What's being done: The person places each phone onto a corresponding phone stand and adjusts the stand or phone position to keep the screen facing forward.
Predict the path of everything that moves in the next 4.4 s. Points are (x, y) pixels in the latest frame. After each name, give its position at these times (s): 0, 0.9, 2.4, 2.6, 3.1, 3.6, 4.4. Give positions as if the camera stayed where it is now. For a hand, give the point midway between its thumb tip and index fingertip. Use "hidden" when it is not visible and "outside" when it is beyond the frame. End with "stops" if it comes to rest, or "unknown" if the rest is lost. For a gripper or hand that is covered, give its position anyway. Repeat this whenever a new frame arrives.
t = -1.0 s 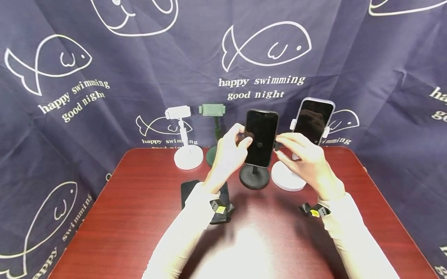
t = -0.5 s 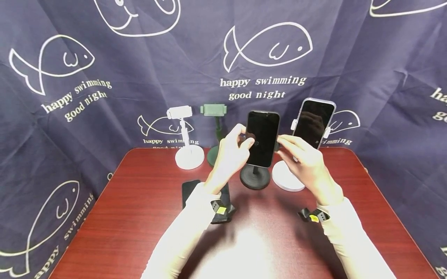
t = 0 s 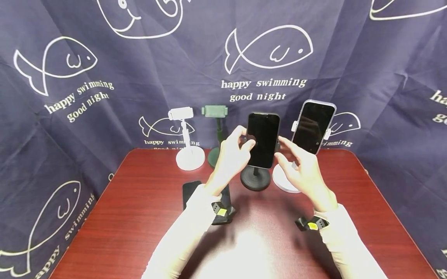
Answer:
left hand: (256, 140) (257, 141) (260, 137) (261, 137) (262, 138) (256, 158) (223, 147)
right hand: (282, 147) (278, 144) (278, 144) (279, 143) (281, 142) (277, 157) (243, 173)

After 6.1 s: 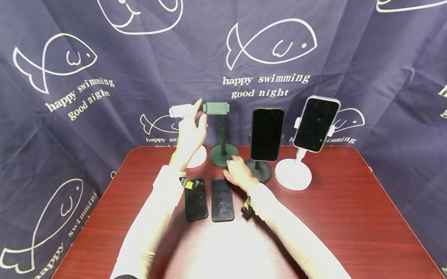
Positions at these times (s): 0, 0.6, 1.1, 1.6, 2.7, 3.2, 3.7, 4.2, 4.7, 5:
green phone stand: (223, 134) (223, 137) (221, 142) (219, 146) (216, 150) stops
black smartphone with smudged screen: (222, 200) (222, 200) (222, 200) (222, 200) (218, 212) (215, 213) (216, 212) (219, 211) stops
left hand: (208, 108) (213, 108) (211, 116) (209, 120) (208, 141) (219, 172) (215, 180) (217, 187) (217, 194) (218, 194)
right hand: (230, 168) (235, 171) (234, 178) (233, 181) (230, 189) (230, 199) (230, 205) (232, 212) (234, 226) (231, 227)

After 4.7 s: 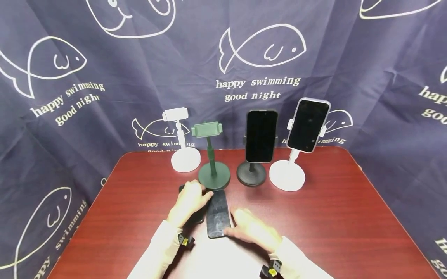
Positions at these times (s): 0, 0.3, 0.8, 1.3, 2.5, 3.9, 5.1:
black smartphone with smudged screen: (218, 214) (218, 214) (218, 213) (218, 214) (218, 214) (218, 210) (220, 194)
left hand: (212, 197) (213, 198) (214, 198) (214, 198) (212, 195) (217, 188) (221, 183)
right hand: (231, 229) (227, 230) (229, 230) (228, 231) (230, 233) (222, 223) (226, 203)

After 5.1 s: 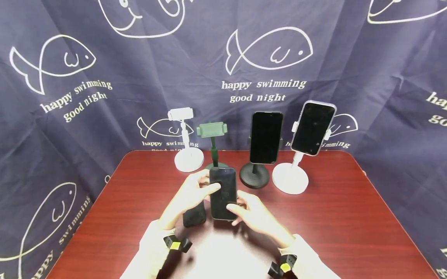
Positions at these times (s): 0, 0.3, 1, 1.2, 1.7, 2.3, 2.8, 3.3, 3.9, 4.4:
black smartphone with smudged screen: (223, 194) (224, 191) (224, 189) (224, 189) (222, 187) (220, 186) (219, 183) (219, 183) (222, 179) (222, 167)
left hand: (224, 183) (228, 189) (227, 190) (226, 190) (225, 187) (222, 187) (223, 183) (221, 184) (216, 184) (211, 174)
right hand: (229, 203) (231, 202) (231, 202) (231, 204) (231, 210) (233, 211) (233, 210) (230, 205) (233, 203) (236, 195)

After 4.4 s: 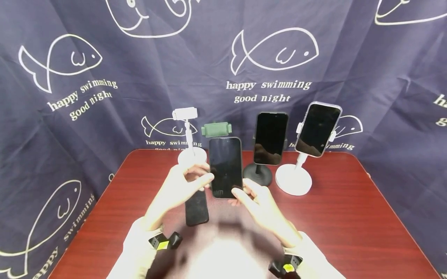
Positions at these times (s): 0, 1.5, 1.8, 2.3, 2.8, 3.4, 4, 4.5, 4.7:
green phone stand: (217, 130) (217, 130) (219, 170) (219, 166) stops
black smartphone with smudged screen: (226, 167) (221, 135) (221, 133) (223, 128) (221, 127) stops
left hand: (215, 174) (207, 127) (210, 122) (213, 123) stops
right hand: (240, 196) (230, 160) (229, 156) (230, 151) (232, 152) (227, 146) stops

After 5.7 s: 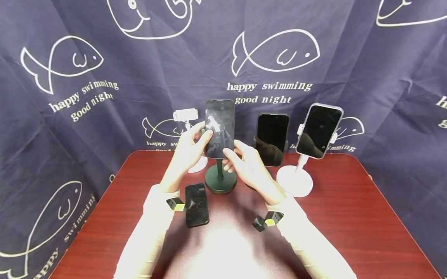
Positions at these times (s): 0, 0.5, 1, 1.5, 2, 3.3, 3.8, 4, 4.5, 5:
right hand: (226, 149) (227, 149) (225, 152) (238, 133) (231, 131) (232, 131) (232, 131) (233, 132) stops

